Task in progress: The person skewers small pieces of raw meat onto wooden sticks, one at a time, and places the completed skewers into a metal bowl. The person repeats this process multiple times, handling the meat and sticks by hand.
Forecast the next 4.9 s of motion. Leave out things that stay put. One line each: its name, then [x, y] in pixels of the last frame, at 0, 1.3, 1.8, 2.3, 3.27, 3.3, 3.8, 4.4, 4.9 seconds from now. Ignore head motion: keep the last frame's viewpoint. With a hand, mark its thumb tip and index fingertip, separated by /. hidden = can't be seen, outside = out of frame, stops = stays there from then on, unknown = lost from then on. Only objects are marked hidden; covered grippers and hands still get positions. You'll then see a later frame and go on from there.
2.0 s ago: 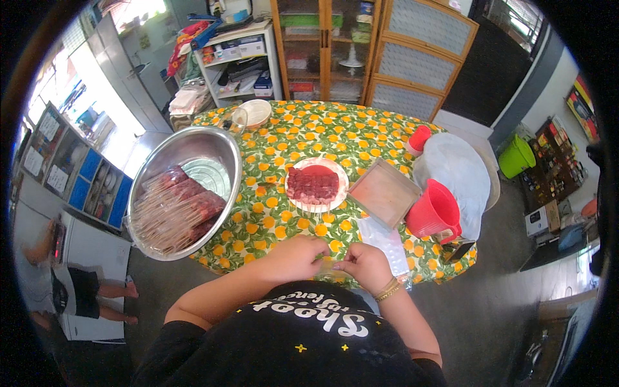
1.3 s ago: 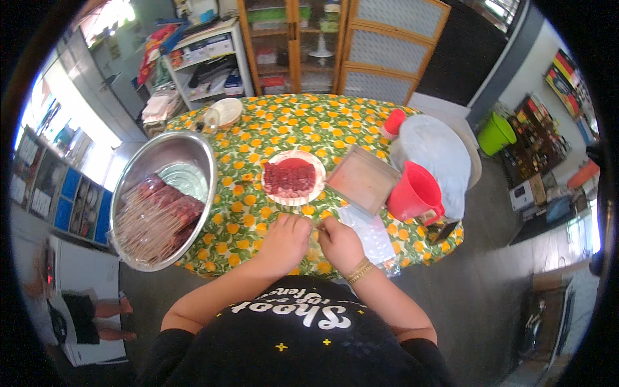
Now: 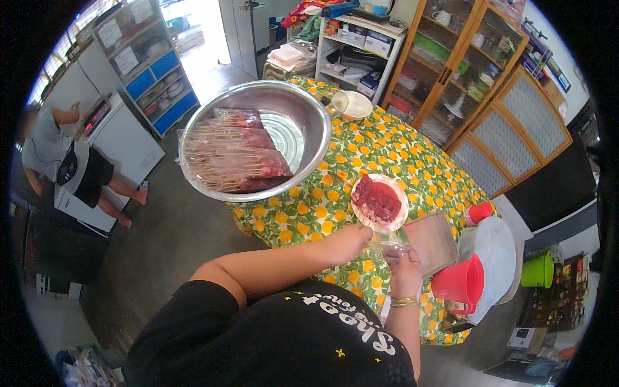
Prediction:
clear plastic bag: [383, 247] [381, 240] [357, 230] [329, 207] [327, 204] [327, 205] [329, 212] [329, 213] [332, 217]
left hand: [364, 244]/[366, 239] [370, 236]/[383, 222] [340, 227]/[358, 217] [311, 207]/[327, 200] [312, 208]/[323, 195] [312, 208]/[323, 195] [312, 216]/[324, 205] [313, 218]/[323, 208] [317, 221]/[327, 211]
right hand: [393, 248]/[389, 249] [385, 264]/[379, 254] [364, 252]/[360, 239] [374, 239]/[373, 244] [383, 241]/[380, 241] [381, 240]/[379, 241] [359, 233]/[362, 237] [370, 233]/[369, 234] [377, 230]/[375, 231]

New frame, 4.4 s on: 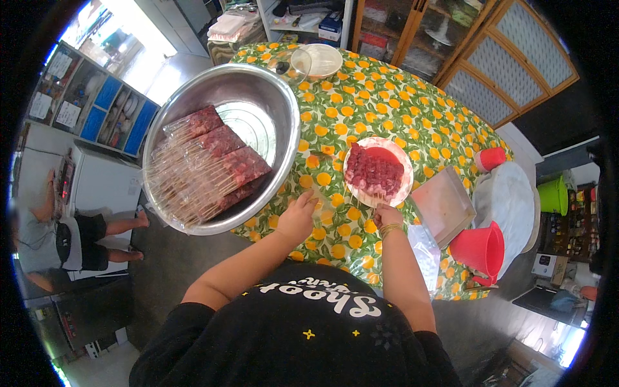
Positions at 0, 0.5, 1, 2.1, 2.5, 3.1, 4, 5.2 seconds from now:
clear plastic bag: [323, 205] [329, 207] [327, 205] [310, 209] stops
raw meat skewer: [377, 179] [378, 180] [384, 185] [313, 208] [312, 208] [306, 204] [306, 204] hidden
raw meat skewer: hidden hidden [354, 167] [354, 167] [354, 167] [354, 167] [349, 200] [305, 208]
left hand: [308, 216]/[316, 201] [312, 218]/[320, 202] [315, 214]/[322, 197] [310, 238]/[323, 218] [313, 244]/[328, 223] [303, 241]/[315, 227] [305, 228]/[314, 210] [307, 238]/[318, 222]
right hand: [375, 205]/[374, 206] [382, 202]/[380, 202] [386, 219]/[386, 219] [334, 234]/[335, 234] [333, 240]/[336, 239] [360, 196]/[365, 197] [363, 236]/[365, 235] [351, 196]/[357, 196]

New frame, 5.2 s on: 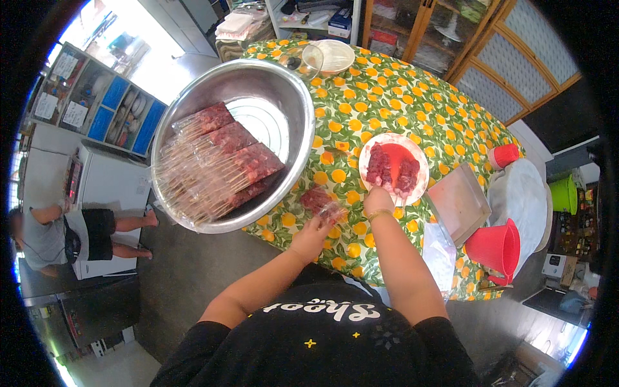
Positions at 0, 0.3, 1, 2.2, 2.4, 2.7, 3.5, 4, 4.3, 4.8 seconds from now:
raw meat skewer: [373, 167] [376, 169] [378, 173] [318, 208] hidden hidden hidden hidden hidden hidden
raw meat skewer: hidden hidden hidden [377, 170] [376, 170] [379, 173] [323, 210] [319, 214] [318, 213] hidden
left hand: [322, 236]/[332, 220] [321, 233]/[319, 225] [320, 231]/[316, 226] [323, 236]/[319, 232] [323, 235]/[319, 231] [322, 234]/[318, 232] [323, 234]/[319, 231] [320, 242]/[317, 239] stops
right hand: [366, 193]/[372, 194] [371, 194]/[372, 197] [383, 192]/[381, 195] [375, 202]/[382, 195] [378, 201]/[384, 195] [390, 199]/[391, 197] [343, 245]/[344, 243] [342, 248]/[339, 245] [348, 246]/[344, 241] [375, 217]/[375, 213]

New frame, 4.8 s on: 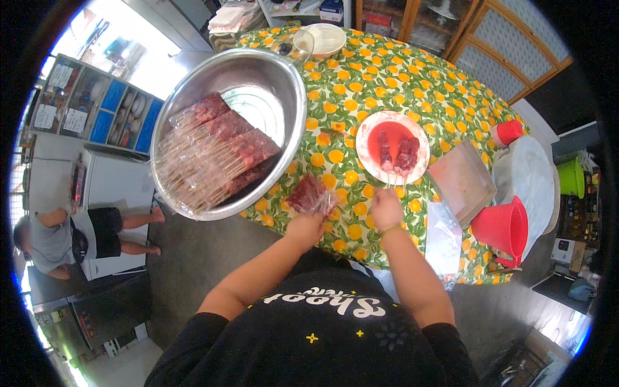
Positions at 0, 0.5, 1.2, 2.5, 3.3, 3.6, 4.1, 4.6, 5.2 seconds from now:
raw meat skewer: [385, 153] [385, 153] [378, 189] hidden hidden hidden hidden hidden hidden
raw meat skewer: hidden hidden [403, 158] [403, 158] [407, 157] [408, 157] [412, 157] [347, 224] [319, 193]
right hand: [375, 197]/[376, 194] [390, 186]/[393, 175] [396, 222]/[398, 221] [401, 183]/[407, 181] [411, 186]/[412, 188] [413, 185]/[413, 186] [413, 190]/[410, 190] [380, 245]/[380, 244] [349, 209]/[356, 210]

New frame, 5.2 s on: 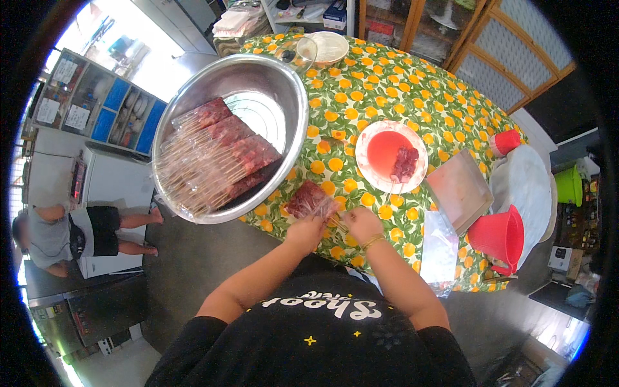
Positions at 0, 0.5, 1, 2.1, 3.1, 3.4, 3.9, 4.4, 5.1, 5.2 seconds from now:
clear plastic bag: [310, 201] [312, 202] [311, 202] [312, 203] [311, 202] [311, 203] [312, 204] [313, 205] [330, 217] [332, 218]
raw meat skewer: [410, 165] [410, 165] [410, 165] [410, 165] [375, 196] [339, 234] [317, 206] hidden hidden hidden
left hand: [323, 227]/[317, 224] [319, 230]/[315, 228] [319, 229]/[314, 227] [320, 232]/[317, 228] [317, 228]/[312, 228] [313, 231]/[311, 227] [315, 236]/[315, 228] [319, 235]/[313, 234] [307, 216]/[301, 214] [307, 217]/[303, 215]
right hand: [347, 216]/[354, 217] [392, 194]/[397, 195] [402, 205]/[404, 205] [364, 210]/[370, 212] [389, 230]/[390, 230] [370, 258]/[372, 256] [334, 236]/[336, 235] [346, 204]/[346, 204] [352, 213]/[355, 217] [351, 214]/[353, 218]

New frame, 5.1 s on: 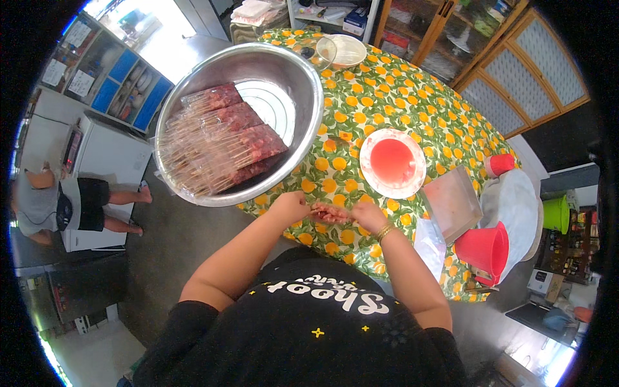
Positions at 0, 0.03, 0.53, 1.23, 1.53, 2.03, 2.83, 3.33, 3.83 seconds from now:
clear plastic bag: [329, 214] [330, 215] [330, 215] [330, 216] [330, 218] [330, 222] [314, 212] stops
white round plate: [393, 164] [393, 164] [393, 164] [392, 164] [393, 164] [391, 172] [442, 186] [457, 182] [462, 180]
left hand: [307, 210]/[301, 207] [307, 211]/[303, 208] [313, 209]/[308, 209] [310, 215]/[307, 209] [314, 217]/[310, 211] [311, 218]/[314, 205] [298, 210]/[299, 199] stops
right hand: [350, 212]/[352, 216] [349, 213]/[349, 217] [350, 211]/[349, 218] [400, 190]/[395, 185] [401, 190]/[404, 186] [405, 200]/[407, 194] [435, 216]/[434, 213] [432, 207]/[431, 203] [434, 203]/[433, 198]

